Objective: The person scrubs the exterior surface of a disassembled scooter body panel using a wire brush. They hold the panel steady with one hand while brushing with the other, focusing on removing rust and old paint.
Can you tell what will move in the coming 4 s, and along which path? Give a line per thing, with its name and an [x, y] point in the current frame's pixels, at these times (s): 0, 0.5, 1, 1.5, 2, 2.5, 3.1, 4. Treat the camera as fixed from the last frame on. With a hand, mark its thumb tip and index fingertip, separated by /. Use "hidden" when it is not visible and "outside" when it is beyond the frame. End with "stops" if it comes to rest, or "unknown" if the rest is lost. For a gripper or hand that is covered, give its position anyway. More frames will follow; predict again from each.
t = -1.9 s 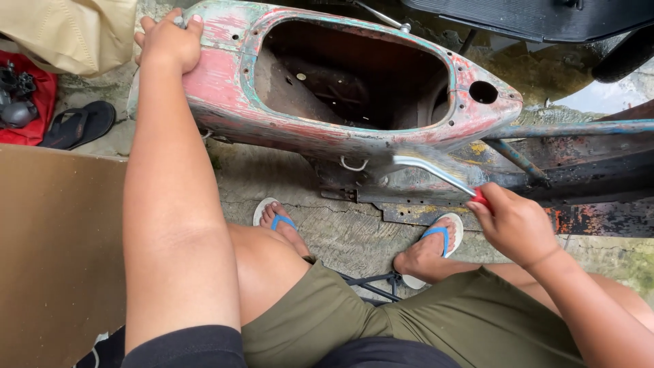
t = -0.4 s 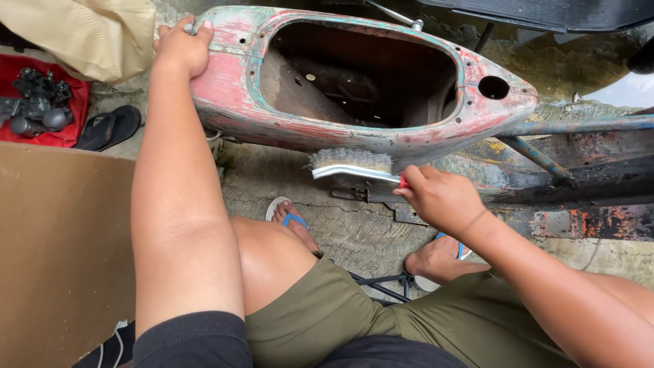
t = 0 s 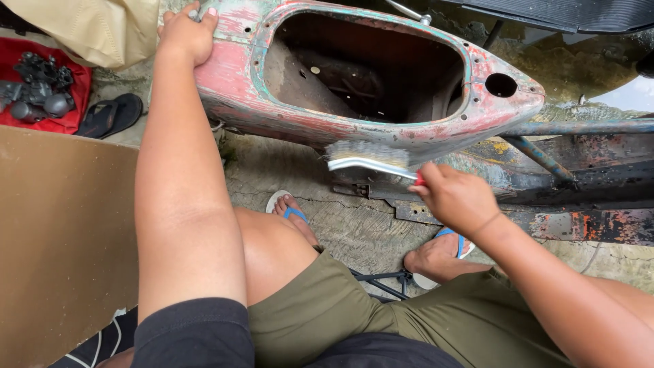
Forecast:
wire brush with red handle: [378, 164] [375, 164] [391, 163] [381, 146] [398, 162] [370, 164] [414, 166] [390, 157]
right hand: [412, 187]/[429, 180] [407, 188]/[422, 181] [424, 188]/[439, 180] [415, 174]/[432, 169] [432, 184]/[446, 177] [404, 186]/[420, 181] [446, 192]/[465, 187] [423, 182]/[439, 176]

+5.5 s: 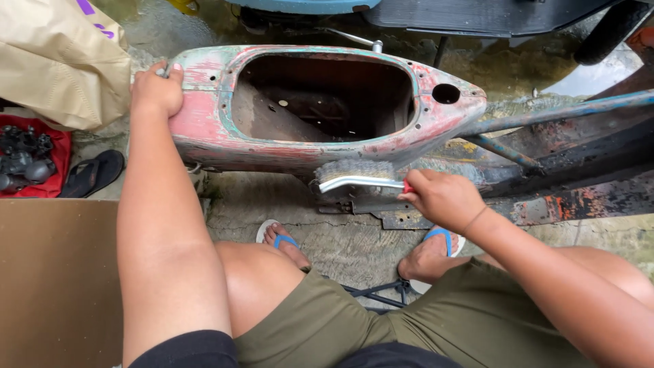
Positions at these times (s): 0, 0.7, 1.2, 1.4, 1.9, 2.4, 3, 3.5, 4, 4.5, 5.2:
wire brush with red handle: [368, 178] [376, 174] [402, 182] [353, 175] [358, 182] [359, 177] [356, 179] [345, 184] [358, 185] [352, 184] [391, 182]
right hand: [399, 196]/[416, 188] [407, 196]/[424, 188] [432, 200]/[450, 193] [387, 193]/[406, 183] [391, 198]/[409, 187] [391, 193]/[406, 185] [391, 193]/[409, 184] [376, 199]/[394, 188] [386, 201]/[406, 193] [380, 200]/[398, 189] [420, 203]/[441, 197]

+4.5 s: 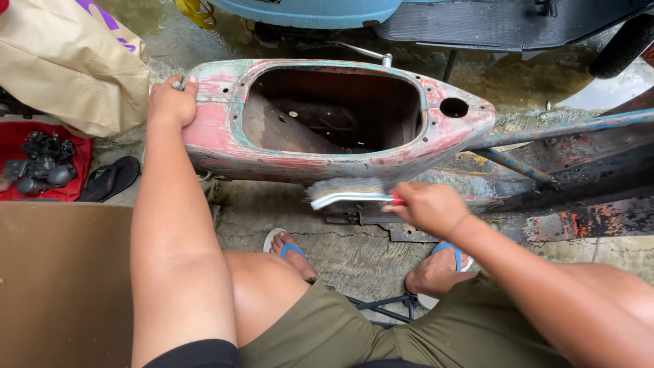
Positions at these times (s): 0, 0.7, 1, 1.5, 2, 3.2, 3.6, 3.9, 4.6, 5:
wire brush with red handle: [358, 194] [397, 193] [375, 196] [379, 197] [359, 193] [396, 189] [395, 185] [359, 189] [355, 193] [421, 182]
right hand: [385, 211]/[404, 200] [426, 215]/[447, 209] [405, 213]/[429, 206] [408, 215]/[426, 206] [387, 211]/[408, 201] [431, 199]/[450, 189] [431, 192]/[447, 179] [395, 198]/[416, 187] [388, 203]/[411, 192] [459, 193]/[480, 186]

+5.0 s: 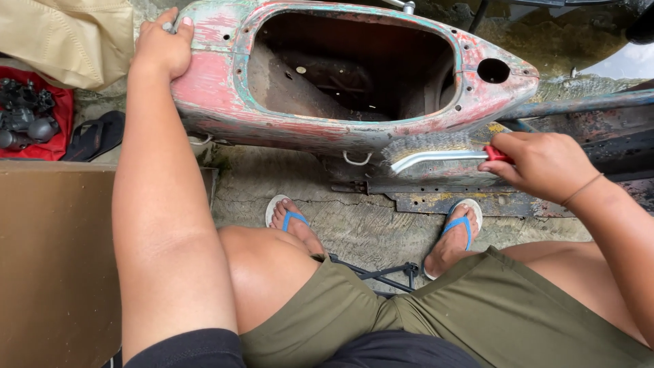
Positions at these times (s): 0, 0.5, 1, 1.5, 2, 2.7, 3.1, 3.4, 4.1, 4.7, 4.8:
wire brush with red handle: [442, 152] [385, 161] [350, 162] [401, 156] [370, 154] [400, 164] [391, 160] [440, 144] [504, 104] [483, 24] [489, 20]
left hand: [185, 20]/[173, 10] [181, 19]/[171, 12] [183, 18]/[172, 11] [183, 18]/[172, 10] [185, 17]/[175, 8] [186, 23]/[163, 20] [176, 45]/[156, 33] [176, 54]/[156, 38] [180, 41]/[154, 35] [175, 37]/[155, 29] [174, 36]/[154, 28]
right hand: [485, 167]/[509, 159] [419, 175]/[442, 166] [380, 175]/[405, 163] [438, 176]/[465, 166] [407, 170]/[429, 162] [435, 178]/[458, 167] [426, 172]/[447, 159] [483, 157]/[504, 149] [520, 154]/[530, 131] [505, 89]/[494, 42] [512, 80]/[501, 36]

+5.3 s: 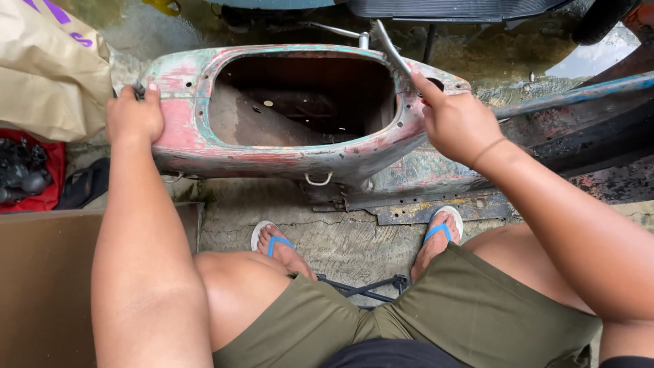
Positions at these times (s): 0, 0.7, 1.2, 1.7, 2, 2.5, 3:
wire brush with red handle: [400, 62] [415, 69] [406, 70] [401, 62] [417, 86] [423, 90] [429, 99]
left hand: [150, 86]/[129, 87] [147, 88]/[135, 94] [145, 89]/[134, 96] [146, 84]/[133, 97] [147, 86]/[135, 94] [145, 90]/[132, 100] [147, 91]/[135, 100]
right hand: [428, 110]/[415, 74] [448, 109]/[430, 76] [442, 113]/[421, 83] [437, 111]/[419, 75] [453, 122]/[432, 90] [460, 133]/[443, 100] [465, 141]/[448, 108]

